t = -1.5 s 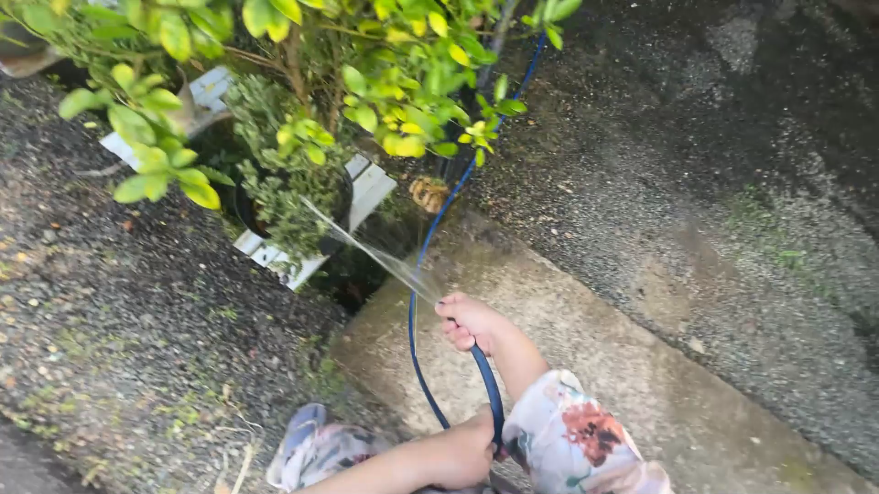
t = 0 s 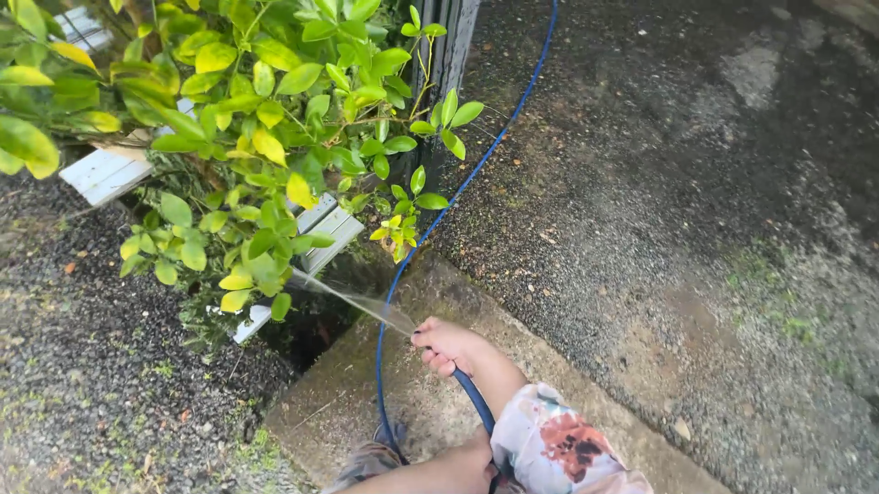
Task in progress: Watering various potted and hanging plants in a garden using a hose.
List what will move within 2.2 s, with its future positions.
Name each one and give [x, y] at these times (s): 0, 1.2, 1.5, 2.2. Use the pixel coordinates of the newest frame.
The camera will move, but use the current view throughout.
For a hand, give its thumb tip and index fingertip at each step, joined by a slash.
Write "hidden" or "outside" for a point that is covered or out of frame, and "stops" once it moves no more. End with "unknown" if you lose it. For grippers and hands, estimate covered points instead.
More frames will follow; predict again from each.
blue garden hose: [475, 398] [552, 321] [538, 331] [475, 334]
left hand: [503, 470]/[498, 432] [588, 359]/[595, 344] [571, 372]/[577, 351] [498, 379]/[512, 361]
right hand: [414, 340]/[414, 340] [465, 286]/[468, 285] [447, 296]/[455, 293] [407, 286]/[410, 291]

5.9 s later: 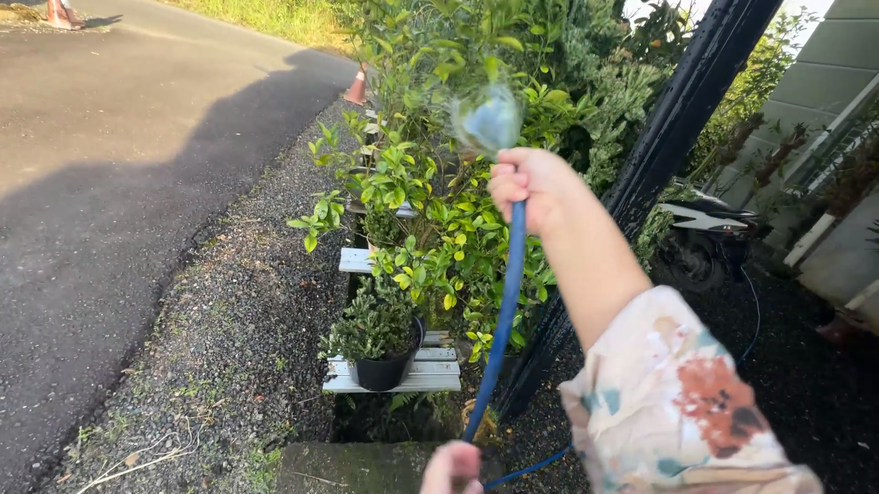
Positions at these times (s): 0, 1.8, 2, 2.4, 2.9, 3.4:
blue garden hose: [505, 316] [554, 368] [580, 336] [640, 326] [714, 322] [745, 335]
right hand: [501, 161]/[487, 155] [580, 243]/[584, 261] [607, 172]/[610, 196] [667, 169]/[666, 172] [736, 133]/[752, 146] [746, 137]/[768, 151]

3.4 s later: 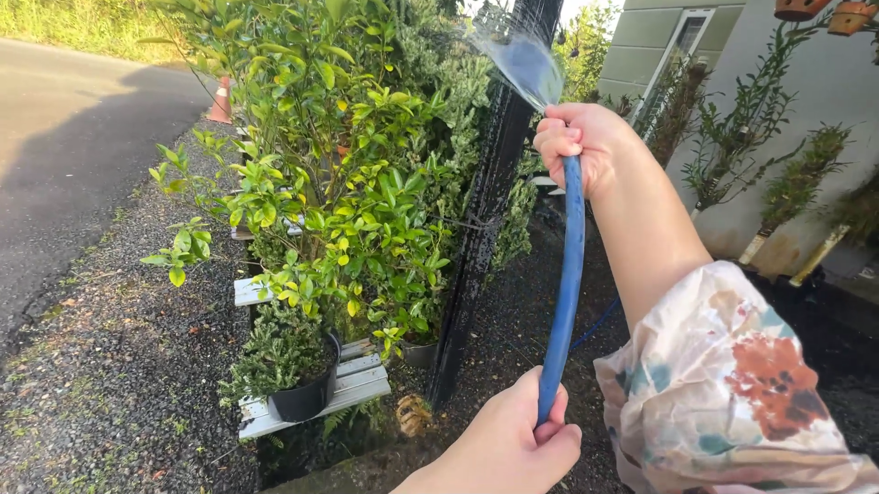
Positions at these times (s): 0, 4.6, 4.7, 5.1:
blue garden hose: [570, 274] [710, 262] [694, 275] [715, 243]
right hand: [550, 112]/[564, 122] [674, 216]/[673, 214] [673, 199]/[680, 204] [687, 183]/[688, 181]

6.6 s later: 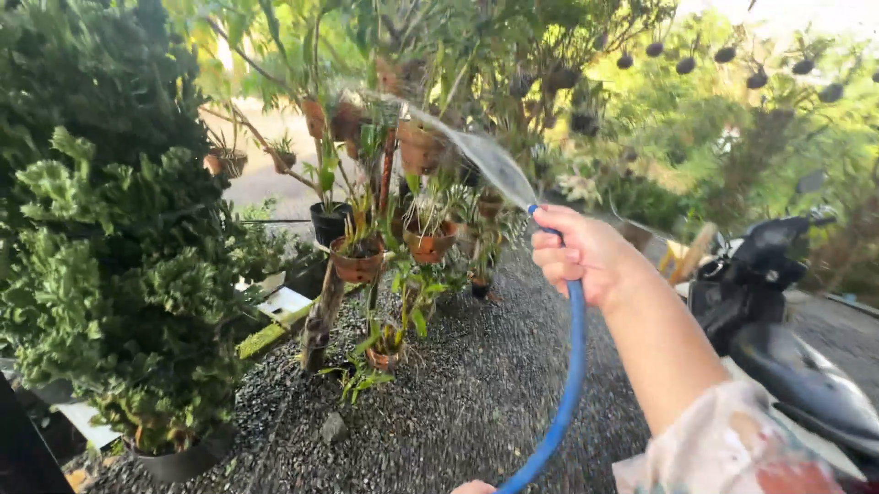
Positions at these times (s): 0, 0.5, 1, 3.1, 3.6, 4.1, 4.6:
blue garden hose: [573, 387] [607, 351] [613, 300] [460, 232] [449, 233] [452, 234] [396, 247]
left hand: [487, 485]/[484, 471] [529, 475]/[529, 461] [553, 421]/[554, 406] [466, 313]/[469, 317] [466, 309]/[466, 316] [465, 312]/[462, 316] [406, 311]/[409, 320]
right hand: [533, 208]/[536, 208] [601, 165]/[591, 164] [592, 133]/[582, 134] [419, 127]/[427, 131] [417, 129]/[426, 133] [426, 136]/[422, 134] [360, 153]/[369, 157]

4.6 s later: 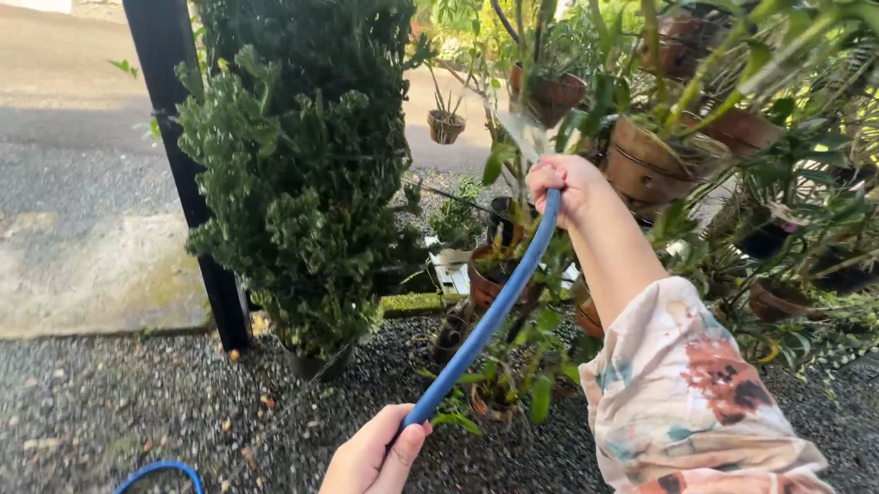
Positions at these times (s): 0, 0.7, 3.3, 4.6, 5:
blue garden hose: [499, 309] [406, 273] [413, 226] [680, 220] [639, 222]
left hand: [423, 422]/[432, 432] [330, 340]/[341, 351] [341, 311]/[354, 324] [555, 335]/[565, 330] [518, 342]/[536, 337]
right hand: [542, 155]/[547, 164] [484, 179]/[477, 172] [515, 109]/[516, 106] outside unknown

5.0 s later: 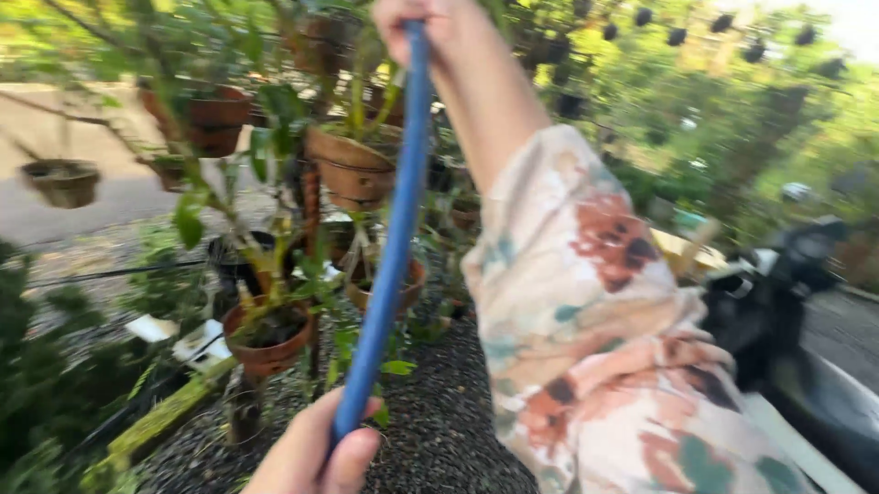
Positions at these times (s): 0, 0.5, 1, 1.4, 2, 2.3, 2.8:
blue garden hose: [400, 236] [371, 236] [420, 243] [511, 291] [566, 297] [571, 307] [514, 308]
left hand: [368, 431]/[375, 402] [335, 430]/[348, 402] [394, 447]/[393, 420] [506, 471]/[495, 447] [579, 484]/[550, 458] [585, 490]/[553, 459] [519, 484]/[505, 471]

